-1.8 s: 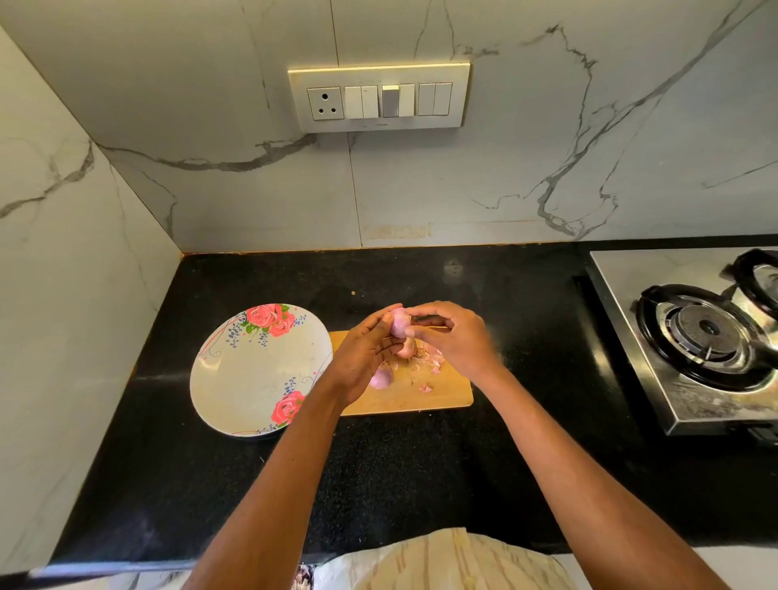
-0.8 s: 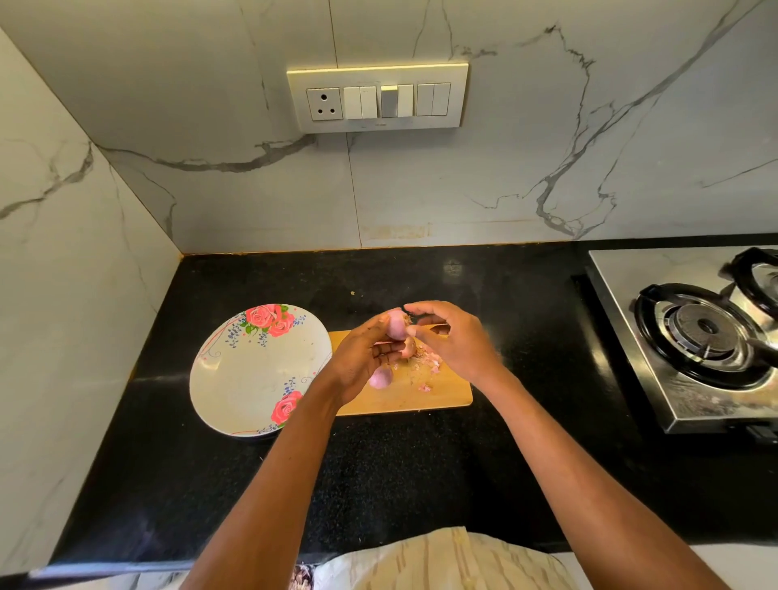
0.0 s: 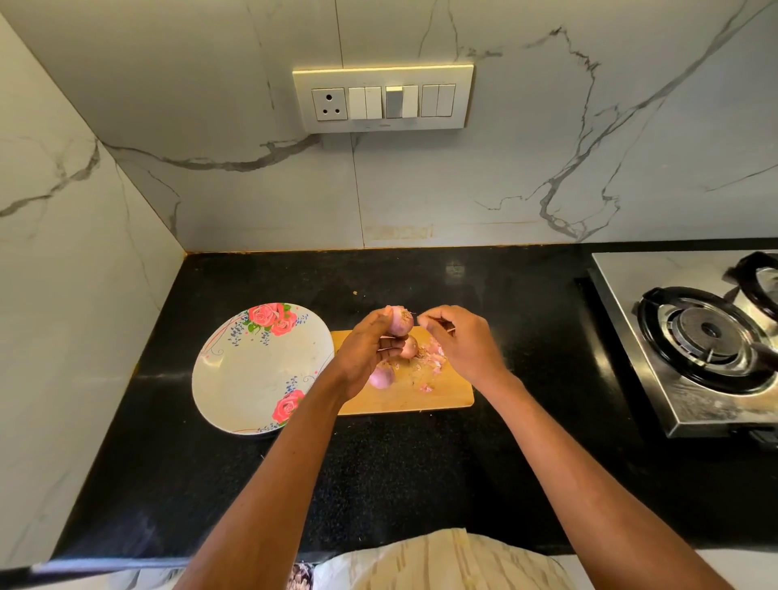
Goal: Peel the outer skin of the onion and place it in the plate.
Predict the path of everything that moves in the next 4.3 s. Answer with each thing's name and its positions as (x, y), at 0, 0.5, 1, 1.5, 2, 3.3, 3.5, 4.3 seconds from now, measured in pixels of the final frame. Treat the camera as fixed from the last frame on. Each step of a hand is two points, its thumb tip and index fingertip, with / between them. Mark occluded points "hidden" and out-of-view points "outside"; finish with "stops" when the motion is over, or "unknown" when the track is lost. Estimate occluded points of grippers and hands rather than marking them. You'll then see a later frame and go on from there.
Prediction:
right hand: (425, 322)/(420, 317) (417, 324)/(412, 316) (422, 319)/(420, 314) (434, 333)/(417, 329) (409, 323)/(405, 305) (422, 311)/(421, 310) (429, 317)/(422, 302) (424, 323)/(412, 311)

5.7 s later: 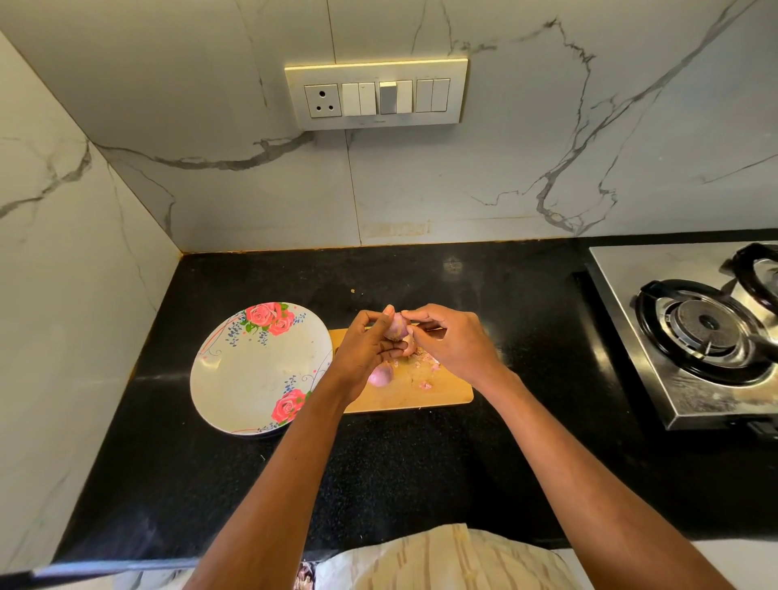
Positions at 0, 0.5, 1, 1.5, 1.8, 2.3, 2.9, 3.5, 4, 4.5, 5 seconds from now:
left hand: (390, 309)/(394, 318) (393, 308)/(394, 314) (391, 307)/(394, 313) (395, 315)/(398, 316) (391, 313)/(400, 309) (396, 318)/(406, 306) (399, 315)/(397, 311) (396, 317)/(393, 310) (389, 308)/(398, 307) stops
right hand: (412, 329)/(406, 313) (410, 326)/(408, 313) (407, 327)/(406, 310) (421, 323)/(419, 317) (420, 319)/(414, 311) (421, 315)/(418, 314) (415, 327)/(415, 319) (407, 336)/(402, 314) (405, 334)/(406, 313) (406, 330)/(409, 319) (408, 327)/(409, 314)

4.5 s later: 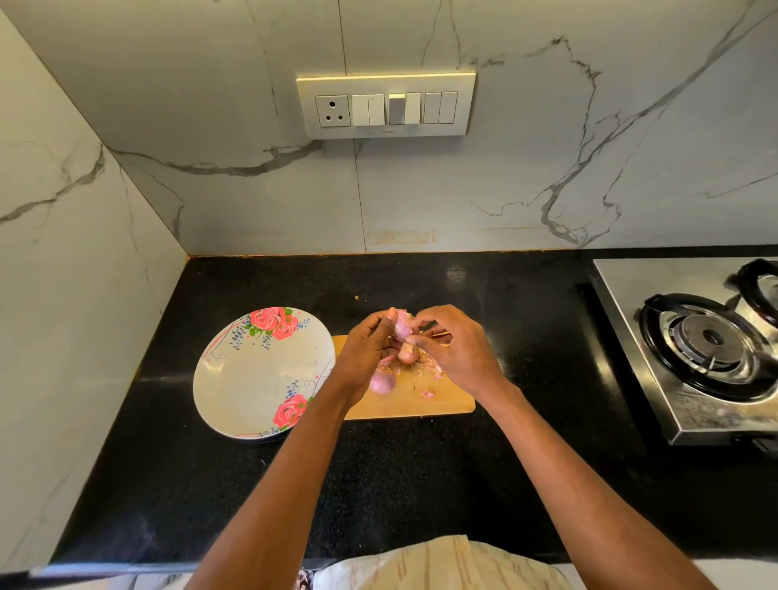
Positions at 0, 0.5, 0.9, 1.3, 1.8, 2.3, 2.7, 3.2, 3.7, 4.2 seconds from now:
right hand: (410, 338)/(413, 327) (411, 335)/(413, 322) (410, 333)/(412, 315) (410, 341)/(408, 315) (409, 345)/(409, 318) (410, 340)/(415, 320) (412, 343)/(419, 326) (409, 342)/(413, 320) (418, 339)/(416, 333) (411, 339)/(414, 309)

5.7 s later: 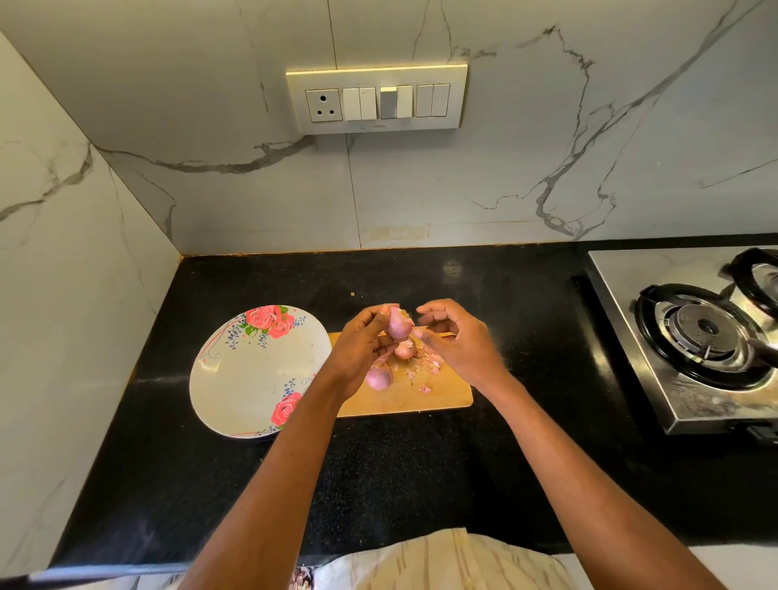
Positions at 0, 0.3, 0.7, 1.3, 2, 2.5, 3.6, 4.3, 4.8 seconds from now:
left hand: (384, 311)/(398, 309) (390, 304)/(406, 312) (391, 302)/(411, 315) (389, 294)/(411, 310) (384, 299)/(406, 299) (380, 306)/(399, 299) (392, 304)/(400, 311) stops
right hand: (415, 331)/(419, 313) (403, 338)/(410, 317) (405, 338)/(409, 312) (408, 328)/(415, 319) (402, 335)/(405, 302) (430, 322)/(423, 309) (411, 317)/(411, 301) (424, 315)/(414, 306) (416, 319)/(410, 306)

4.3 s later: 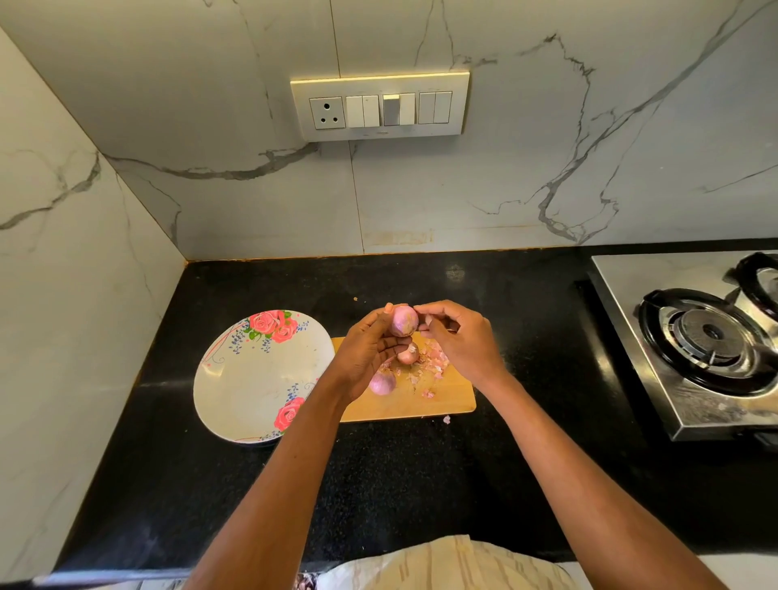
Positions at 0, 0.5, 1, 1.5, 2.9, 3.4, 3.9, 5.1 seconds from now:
left hand: (390, 307)/(405, 310) (391, 310)/(404, 311) (398, 311)/(405, 310) (409, 317)/(405, 301) (410, 327)/(406, 297) (410, 328)/(414, 298) (410, 323)/(410, 298) (408, 321)/(406, 299)

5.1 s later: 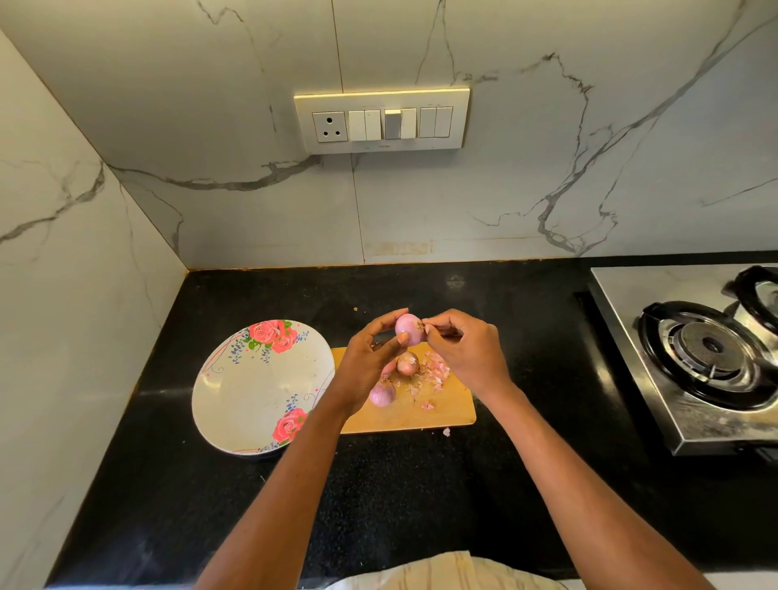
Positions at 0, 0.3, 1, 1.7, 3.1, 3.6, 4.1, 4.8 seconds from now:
small pink onion: (410, 330) (407, 330) (409, 334) (408, 336) (402, 338) (404, 346) (411, 355) (268, 406)
left hand: (408, 333)/(407, 311) (407, 334)/(406, 312) (400, 334)/(406, 315) (401, 333)/(406, 316) (406, 337)/(398, 323) (401, 343)/(400, 330) (385, 350)/(389, 346) (217, 416)/(220, 405)
right hand: (426, 330)/(425, 325) (421, 331)/(419, 322) (426, 338)/(424, 329) (425, 335)/(421, 327) (420, 345)/(419, 337) (440, 333)/(437, 341) (403, 377)/(411, 344) (270, 423)/(256, 391)

